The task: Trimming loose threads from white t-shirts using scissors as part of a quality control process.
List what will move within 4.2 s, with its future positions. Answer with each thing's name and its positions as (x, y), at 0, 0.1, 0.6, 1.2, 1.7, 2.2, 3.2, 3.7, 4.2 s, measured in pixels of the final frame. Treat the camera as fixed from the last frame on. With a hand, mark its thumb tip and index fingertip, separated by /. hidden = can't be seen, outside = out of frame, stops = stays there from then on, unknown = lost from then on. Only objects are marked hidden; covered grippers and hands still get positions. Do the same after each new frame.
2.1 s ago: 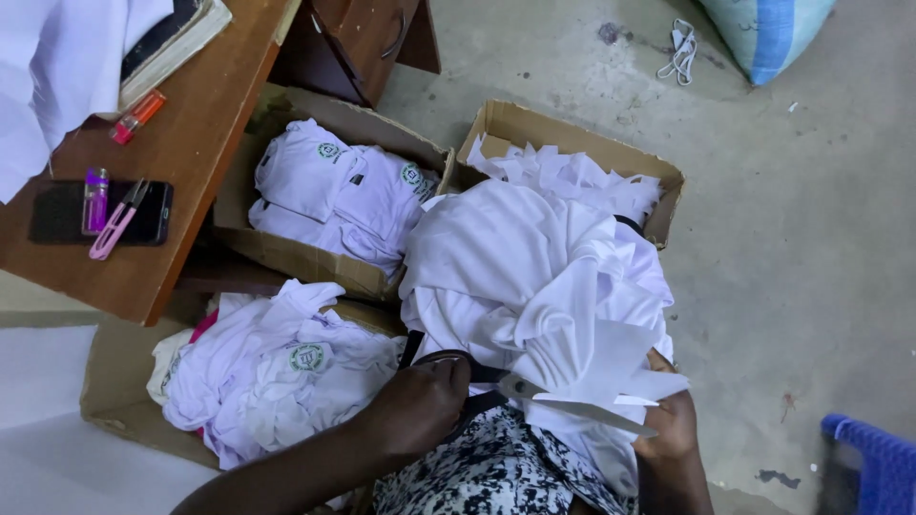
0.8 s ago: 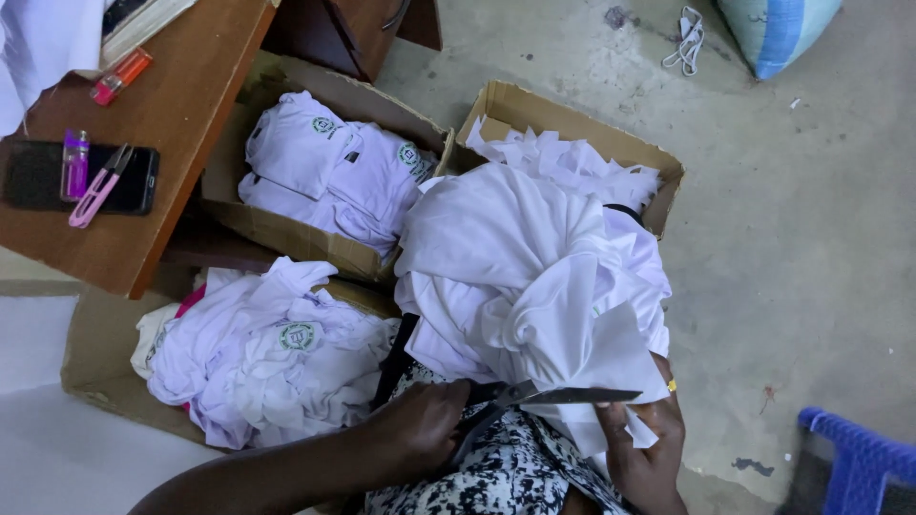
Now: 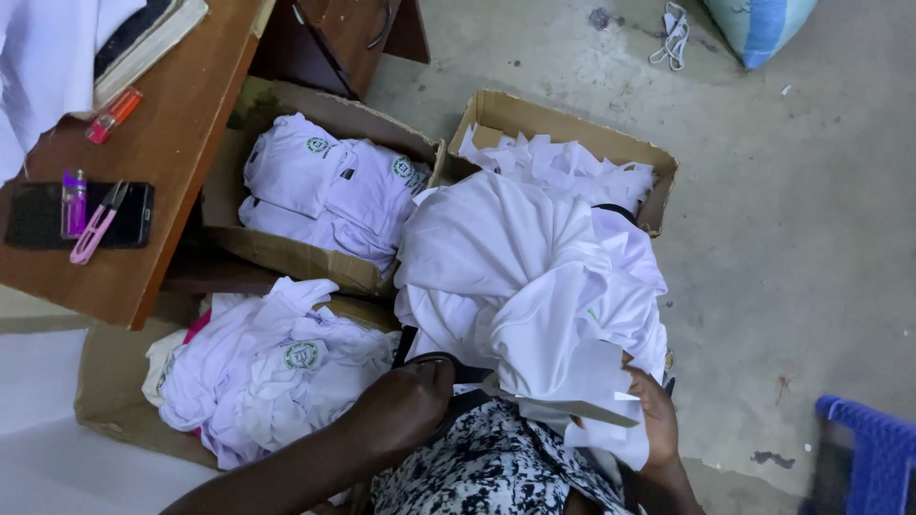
large black-handled scissors: (501, 383) (499, 385) (489, 402) (494, 401) (510, 390) (551, 254) (517, 294) (401, 248) (505, 282)
white t-shirt with green logo: (508, 272) (510, 274) (508, 276) (497, 273) (502, 267) (487, 243) (319, 360) stops
white t-shirt with green logo: hidden hidden hidden hidden hidden (585, 324) (593, 333) (517, 352) (531, 355)
bunch of white backing scraps: hidden hidden hidden (582, 422) (574, 420) (598, 392) hidden hidden hidden
left hand: (437, 405)/(440, 386) (428, 397)/(434, 372) (431, 444)/(440, 425) (444, 447)/(444, 437) (465, 429)/(463, 412) (539, 294)/(514, 252) (518, 352)/(525, 322) (470, 336)/(465, 271) (504, 387)/(536, 345)
right hand: (634, 376)/(602, 351) (638, 363)/(602, 345) (592, 396)/(588, 378) (561, 413)/(561, 401) (547, 417)/(549, 404) (601, 390)/(594, 373) (562, 479)/(536, 438) (583, 393)/(586, 390) (553, 355)/(534, 325)

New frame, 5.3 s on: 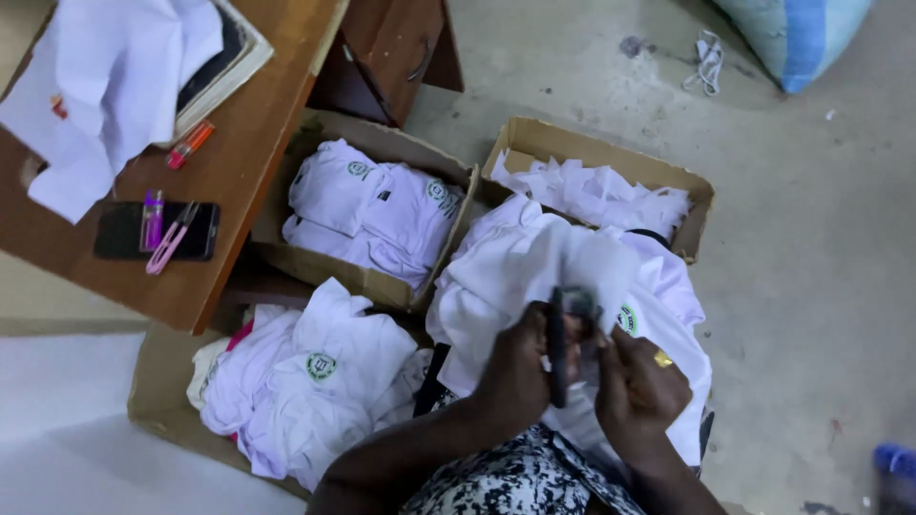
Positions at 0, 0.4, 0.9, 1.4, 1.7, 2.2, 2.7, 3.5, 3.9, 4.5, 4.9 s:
large black-handled scissors: (557, 315) (515, 266) (474, 263) (555, 289) (474, 242) (497, 236) (563, 224) (503, 421) (507, 394) (524, 380) (532, 377)
white t-shirt with green logo: (580, 300) (595, 321) (604, 299) (610, 317) (594, 320) (588, 324) (577, 328) (584, 303) (563, 297) (551, 307) (555, 306)
left hand: (567, 351)/(568, 319) (529, 315)/(520, 289) (518, 328)/(512, 309) (587, 354)/(575, 326) (534, 301)/(525, 285) (543, 291)/(532, 273) (573, 269)/(549, 238) (477, 460)/(470, 457) (486, 454)/(479, 439) (510, 436)/(497, 418) (519, 422)/(511, 408)
right hand: (610, 340)/(615, 331) (648, 348)/(638, 339) (602, 365)/(619, 347) (664, 285)/(646, 275) (616, 373)/(605, 345) (600, 373)/(621, 341) (565, 389)/(608, 371) (615, 296)/(603, 303) (581, 324)/(574, 332) (574, 362)/(566, 357) (578, 373)/(575, 376)

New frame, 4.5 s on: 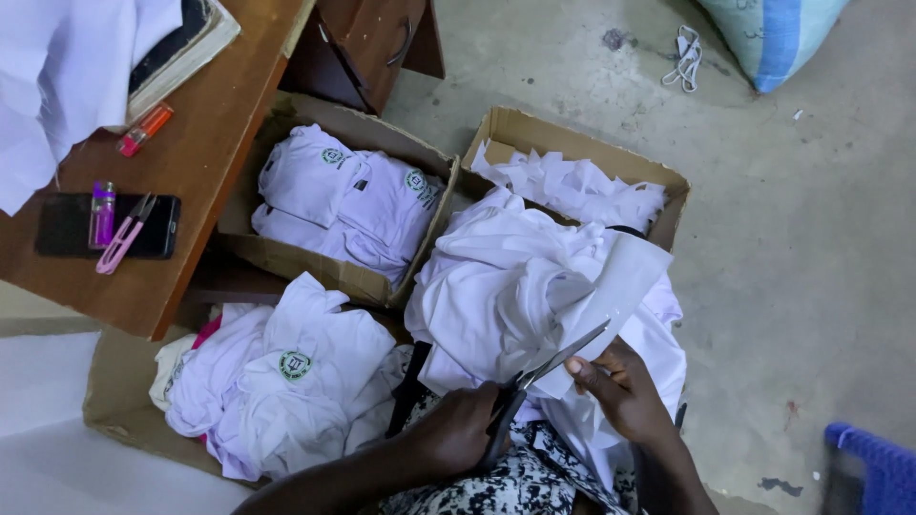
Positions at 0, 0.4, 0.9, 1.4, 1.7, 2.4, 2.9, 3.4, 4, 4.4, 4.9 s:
large black-handled scissors: (522, 382) (531, 380) (538, 372) (516, 362) (498, 366) (488, 403) (497, 412) (505, 407) (503, 407) (506, 406) (511, 407)
white t-shirt with green logo: (551, 308) (553, 306) (547, 308) (551, 301) (556, 311) (572, 328) (567, 322) (566, 324) (561, 318) (548, 319) (549, 319)
left hand: (506, 441)/(493, 421) (518, 427)/(508, 412) (526, 428)/(515, 415) (479, 404)/(476, 385) (424, 360)/(427, 332) (444, 434)/(437, 423) (467, 447)/(455, 443) (456, 449)/(454, 439) (468, 444)/(463, 434) stops
right hand: (574, 365)/(565, 359) (576, 376)/(572, 378) (558, 383)/(578, 413) (607, 356)/(596, 349) (658, 348)/(595, 342) (629, 377)/(622, 358) (625, 394)/(625, 384) (612, 407)/(620, 389) (596, 411)/(607, 376) (581, 421)/(589, 392) (577, 434)/(579, 387)

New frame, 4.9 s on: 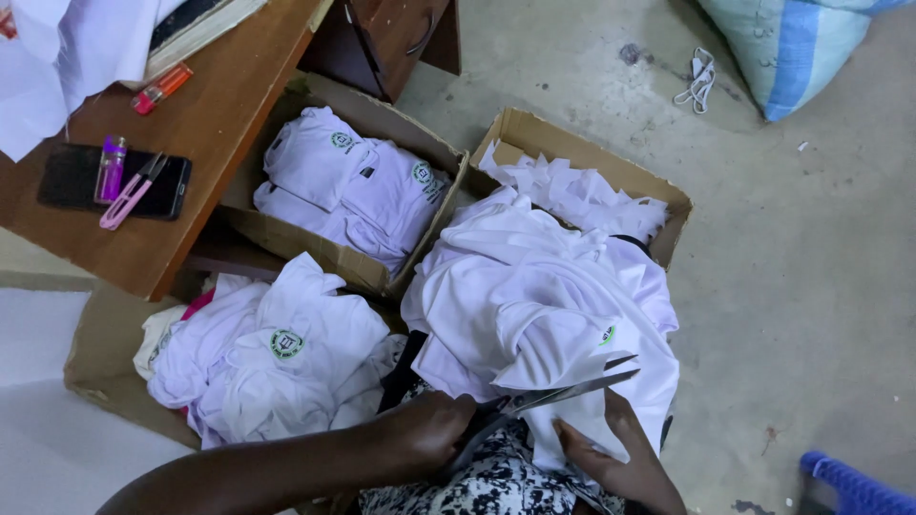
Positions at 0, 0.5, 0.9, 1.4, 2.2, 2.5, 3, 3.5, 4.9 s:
large black-handled scissors: (510, 406) (502, 392) (504, 414) (525, 408) (539, 394) (539, 395) (535, 397) (528, 398) (519, 403)
white t-shirt with green logo: (551, 322) (549, 322) (578, 333) (587, 326) (560, 327) (557, 326) (554, 326) (550, 327) (556, 322)
left hand: (464, 435)/(460, 428) (442, 397)/(439, 385) (457, 440)/(456, 420) (498, 438)/(477, 428) (505, 429)/(490, 407) (492, 431)/(487, 418) (496, 435)/(492, 413) (461, 395)/(471, 364) (452, 430)/(456, 415)
right hand: (570, 439)/(575, 393) (649, 392)/(615, 351) (677, 391)/(668, 387) (679, 372)/(656, 360) (609, 413)/(606, 395) (606, 415)/(600, 409) (579, 421)/(575, 406) (609, 463)/(614, 426) (620, 420)/(616, 413)

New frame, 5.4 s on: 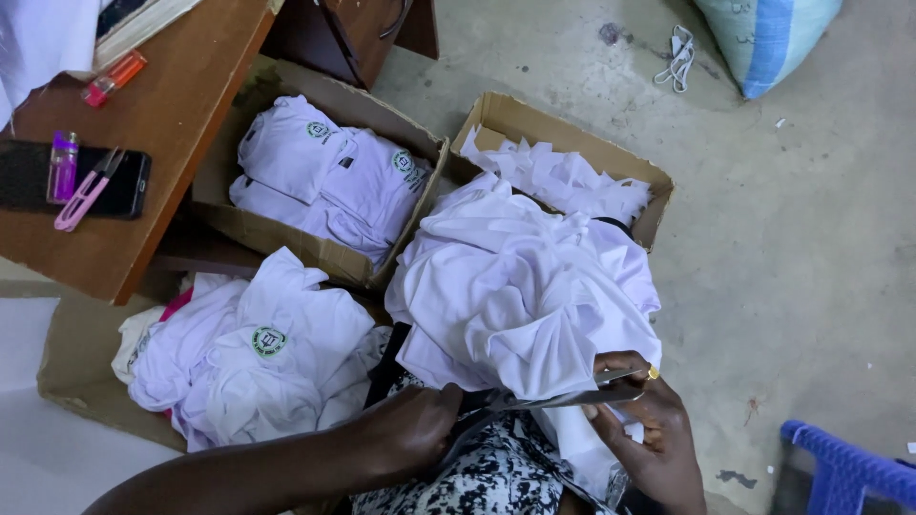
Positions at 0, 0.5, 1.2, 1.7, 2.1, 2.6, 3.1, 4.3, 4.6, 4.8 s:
large black-handled scissors: (504, 402) (514, 403) (498, 273) (519, 298) (534, 316) (532, 320) (552, 272) (530, 298) (509, 282) (544, 286)
white t-shirt with green logo: (532, 322) (536, 321) (522, 303) (312, 409) (291, 396) stops
white t-shirt with green logo: hidden hidden (610, 334) (610, 334) (610, 334) (610, 334) (634, 309) (607, 373) (599, 353) (621, 343)
shallow cardboard box of white scraps: (563, 167) (563, 167) (563, 167) (563, 167) (572, 209) (572, 225) (574, 184) stops
bunch of white backing scraps: (590, 436) (585, 445) (628, 429) (673, 292) (644, 253) (639, 245) (639, 202) stops
left hand: (449, 431)/(444, 424) (454, 428)/(461, 415) (480, 320)/(472, 284) (135, 411)/(135, 392) (534, 369)/(533, 363) (562, 365)/(559, 354) (577, 320)/(568, 308) (549, 395)/(573, 341) (534, 354)/(526, 315) (551, 334)/(530, 292)
right hand: (588, 420)/(585, 413) (586, 433)/(582, 406) (644, 403)/(634, 391) (688, 281)/(677, 276) (672, 243)/(664, 241) (628, 238)/(642, 262) (625, 337)/(640, 320) (592, 365)/(593, 387) (585, 385)/(582, 383) (571, 386)/(583, 404)

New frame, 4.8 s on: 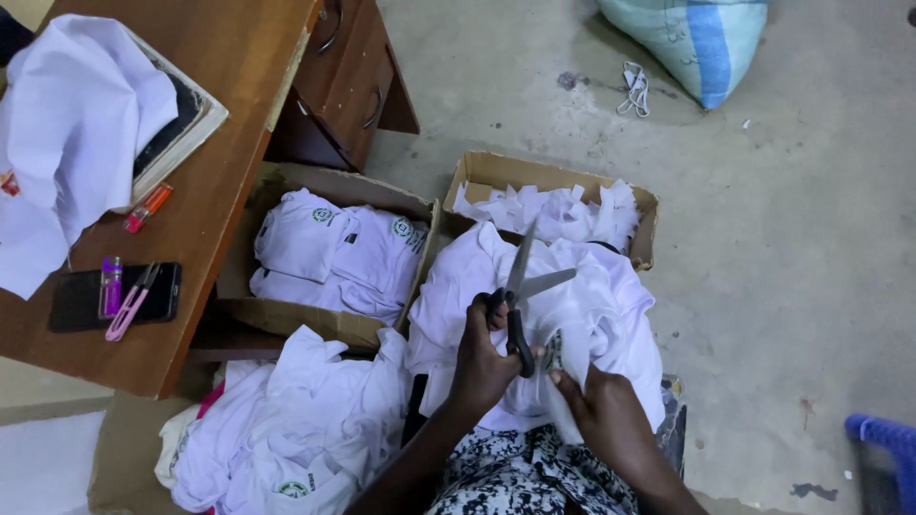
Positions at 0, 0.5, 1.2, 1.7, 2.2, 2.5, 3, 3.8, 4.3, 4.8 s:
large black-handled scissors: (511, 295) (452, 269) (468, 263) (468, 245) (409, 248) (451, 252) (440, 232) (533, 378) (523, 379) (528, 353)
white t-shirt with green logo: (570, 329) (588, 309) (540, 310) (520, 297) (545, 305) (528, 300) (530, 307) (537, 281) (535, 281) (511, 280)
left hand: (526, 338)/(500, 303) (485, 323)/(487, 312) (488, 322)/(471, 318) (480, 304)/(456, 297) (447, 291)/(432, 279) (463, 271)/(467, 268) (485, 277)/(472, 266) (520, 435)/(511, 436) (503, 442)/(478, 443) (531, 413)/(521, 411)
right hand: (553, 383)/(571, 400) (618, 342)/(611, 331) (581, 377)/(572, 365) (535, 351)/(526, 321) (594, 296)/(598, 311) (540, 313)/(544, 333) (542, 358)/(566, 356) (592, 239)/(581, 252) (596, 239)/(590, 251) (565, 278)/(565, 270)

